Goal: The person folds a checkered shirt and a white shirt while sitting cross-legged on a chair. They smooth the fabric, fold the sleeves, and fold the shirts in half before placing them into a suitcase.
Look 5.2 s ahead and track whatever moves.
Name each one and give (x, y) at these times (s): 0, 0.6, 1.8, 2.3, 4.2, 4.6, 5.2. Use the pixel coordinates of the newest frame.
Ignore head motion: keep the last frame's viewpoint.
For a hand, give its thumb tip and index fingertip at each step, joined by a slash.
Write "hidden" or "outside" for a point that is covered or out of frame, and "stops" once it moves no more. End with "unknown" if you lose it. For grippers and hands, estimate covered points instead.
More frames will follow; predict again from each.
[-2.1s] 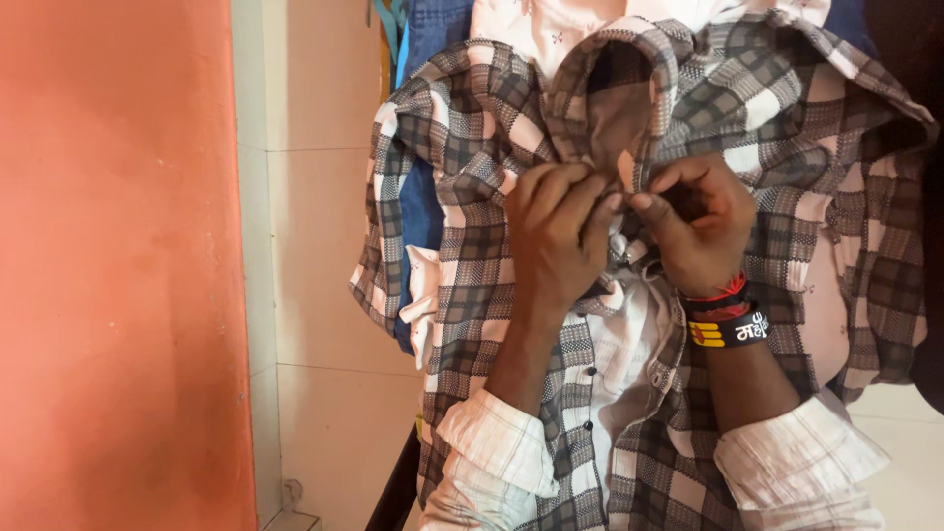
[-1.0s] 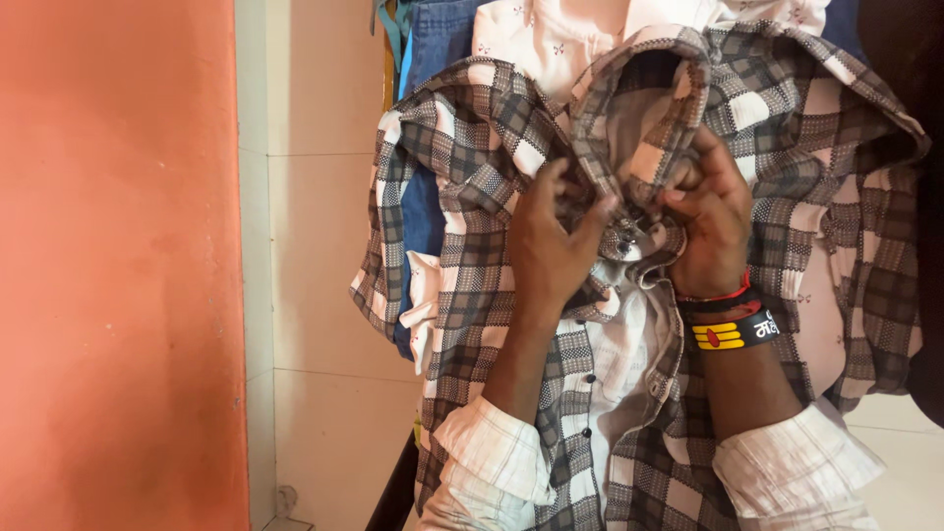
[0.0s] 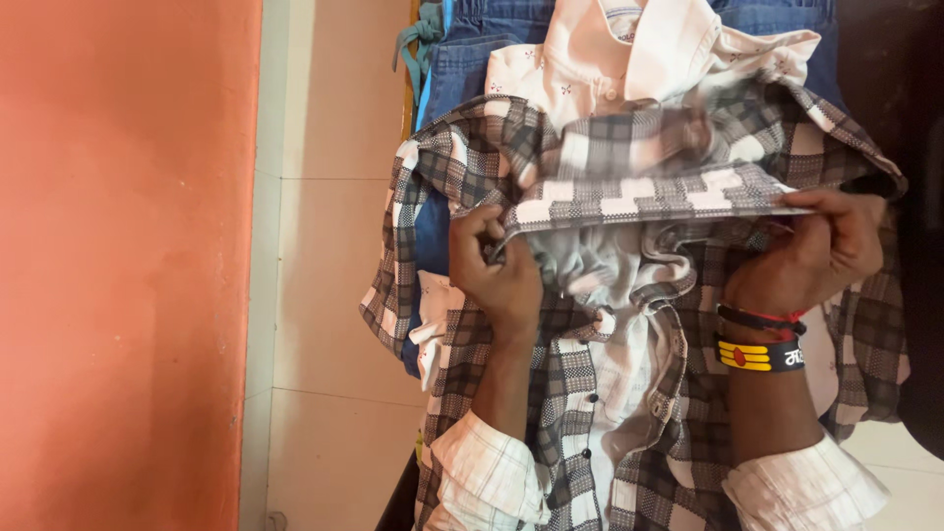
grey and white checkered shirt: (634, 302) (638, 299) (670, 389) (674, 321) (654, 335) (689, 245) (652, 235)
left hand: (513, 231)/(502, 210) (564, 225)/(581, 218) (565, 305)/(540, 293) (595, 38)/outside (248, 87)/(261, 117) (440, 156)/(419, 102) (452, 354)/(436, 344)
right hand: (799, 212)/(788, 202) (738, 219)/(700, 187) (857, 296)/(809, 262) (822, 128)/(853, 19) unknown

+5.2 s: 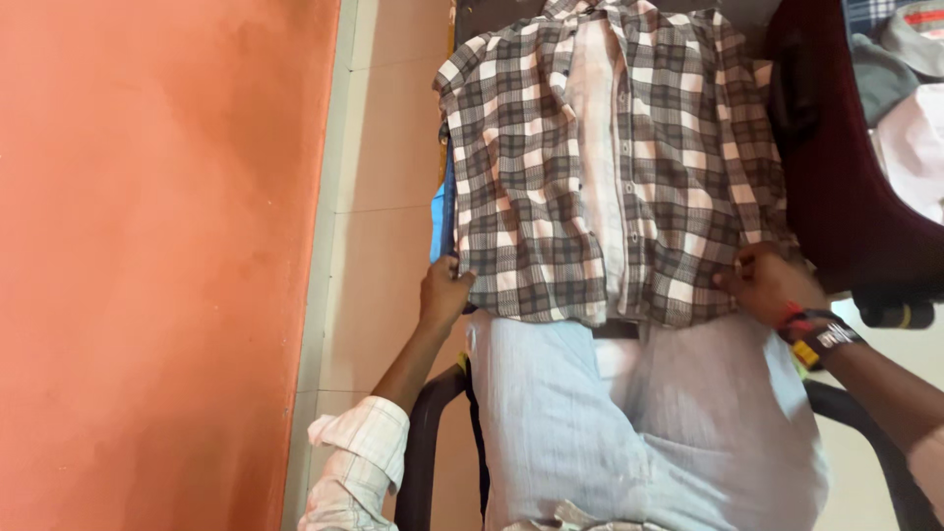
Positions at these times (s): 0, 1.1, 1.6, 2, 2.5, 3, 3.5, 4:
grey and white checkered shirt: (612, 170) (619, 187) (615, 186) (622, 195) (626, 216) (625, 235) (631, 235) (623, 233)
left hand: (475, 272)/(463, 270) (597, 342)/(603, 328) (608, 369)/(610, 361) (558, 359)/(567, 342) (532, 381)/(538, 381) (628, 414)/(641, 363) (667, 407)/(665, 364) (622, 306)/(622, 294)
right hand: (721, 281)/(740, 269) (646, 288)/(670, 253) (629, 304)/(624, 275) (705, 367)/(689, 313) (813, 378)/(764, 362) (784, 301)/(776, 285) (823, 262)/(856, 234) (655, 361)/(646, 321)

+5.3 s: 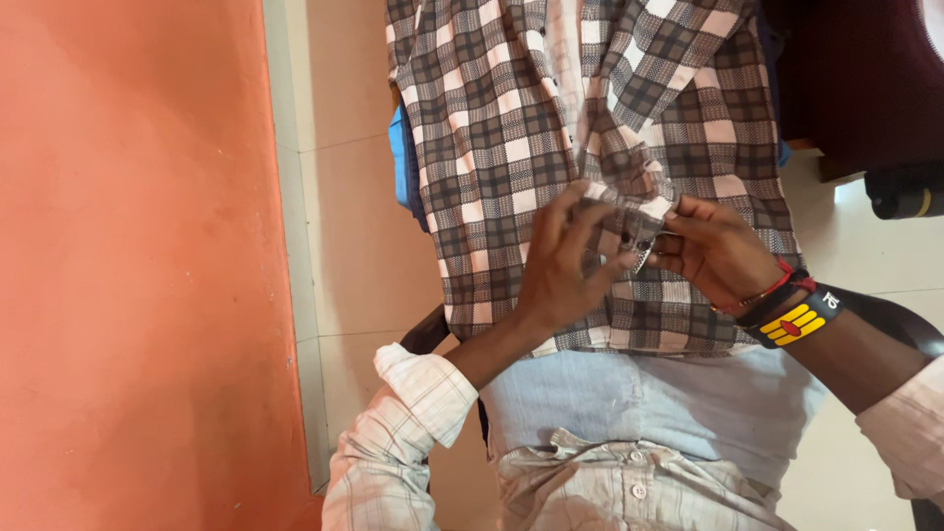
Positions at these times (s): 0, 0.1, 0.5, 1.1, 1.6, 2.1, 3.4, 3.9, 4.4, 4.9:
grey and white checkered shirt: (590, 155) (589, 158) (587, 162) (583, 164) (583, 159) (583, 162) (576, 148) (561, 117) (539, 141) (559, 126)
left hand: (624, 257)/(604, 209) (632, 269)/(615, 220) (616, 258)/(611, 244) (627, 264)/(612, 240) (621, 260)/(610, 255) (586, 227)/(587, 228) (436, 106)/(444, 93) outside (422, 15)/(422, 21) (360, 103)/(398, 113)
right hand: (669, 216)/(659, 219) (668, 217)/(658, 219) (647, 238)/(642, 218) (637, 255)/(632, 223) (635, 259)/(623, 229) (641, 257)/(629, 219) (620, 143)/(628, 89) (543, 87)/(542, 23) (570, 109)/(570, 65) (573, 113)/(575, 71)

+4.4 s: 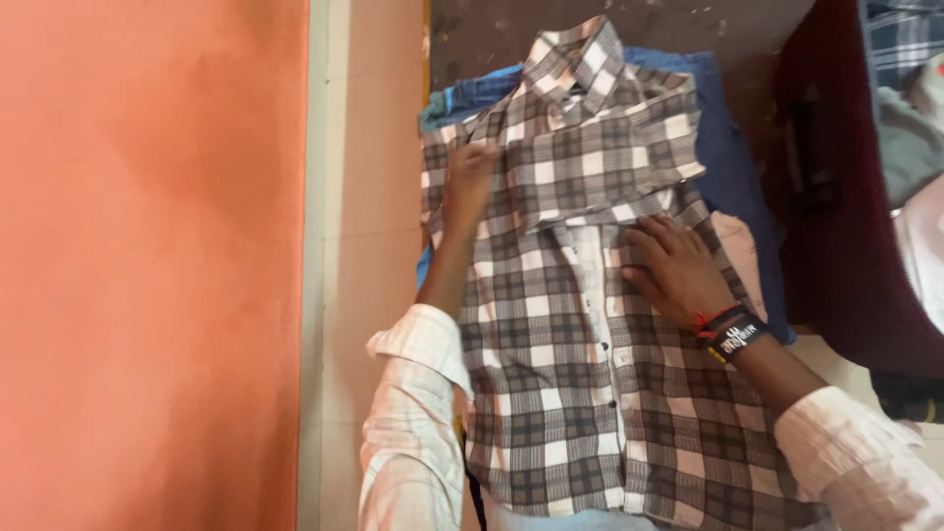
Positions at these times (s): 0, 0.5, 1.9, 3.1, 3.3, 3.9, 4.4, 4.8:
grey and white checkered shirt: (590, 288) (608, 266) (617, 284) (621, 301) (624, 302) (627, 308) (638, 333) (640, 344)
left hand: (491, 149)/(487, 148) (410, 195)/(444, 206) (604, 393)/(602, 366) (623, 395)/(611, 371) (632, 404)/(612, 373) (624, 385)/(622, 370) (620, 396)/(620, 387) (621, 407)/(611, 389)
right hand: (628, 272)/(632, 229) (631, 278)/(636, 235) (692, 206)/(729, 162) (671, 202)/(681, 189) (770, 121)/(804, 86) (672, 387)/(676, 361) (683, 398)/(686, 367) (640, 440)/(650, 406)

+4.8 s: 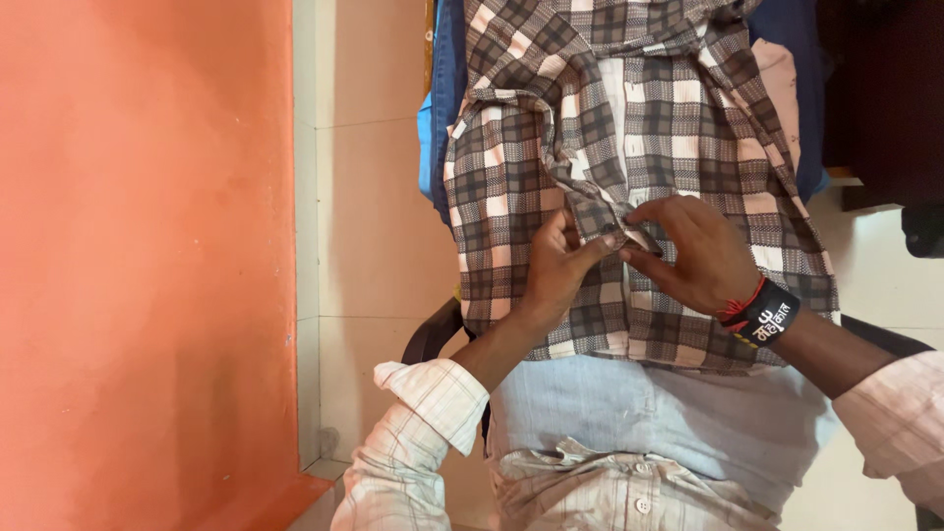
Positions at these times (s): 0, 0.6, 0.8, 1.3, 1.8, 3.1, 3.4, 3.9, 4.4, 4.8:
grey and white checkered shirt: (627, 162) (623, 164) (622, 166) (626, 160) (626, 159) (619, 160) (619, 162) (617, 161) (612, 121) (631, 119)
left hand: (607, 237)/(598, 222) (609, 236)/(599, 225) (610, 238)/(600, 224) (612, 238)/(603, 223) (619, 237)/(605, 212) (616, 241)/(606, 222) (614, 241)/(604, 221) (610, 242)/(615, 240) (570, 203)/(575, 211) (582, 45)/(561, 6)
right hand: (626, 256)/(636, 219) (641, 231)/(644, 220) (642, 228)/(643, 217) (644, 227)/(631, 219) (636, 231)/(631, 217) (642, 224)/(634, 227) (676, 201)/(662, 208) (658, 223)/(655, 209) (727, 153)/(723, 154) outside

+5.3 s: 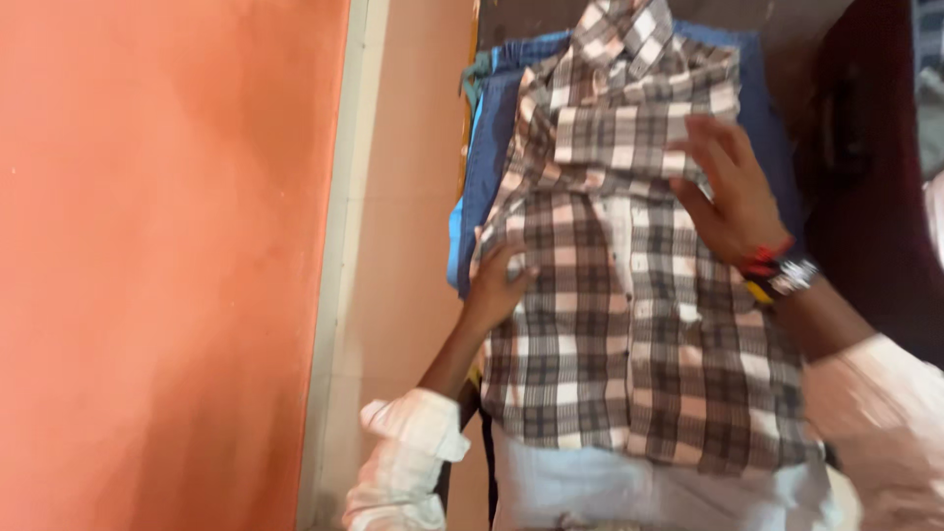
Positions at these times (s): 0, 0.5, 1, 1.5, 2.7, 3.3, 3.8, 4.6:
grey and white checkered shirt: (634, 243) (639, 264) (641, 286) (631, 213) (654, 197) (759, 169) stops
left hand: (536, 273)/(523, 248) (499, 350)/(495, 340) (470, 369)/(469, 357) (519, 280)/(490, 241) (599, 327)/(594, 284) (931, 192)/(919, 185) (876, 202)/(866, 208) (867, 215)/(871, 216)
right hand: (674, 189)/(677, 149) (799, 396)/(810, 356) (811, 409)/(811, 406) (736, 298)/(753, 245) (889, 283)/(903, 253) outside outside outside

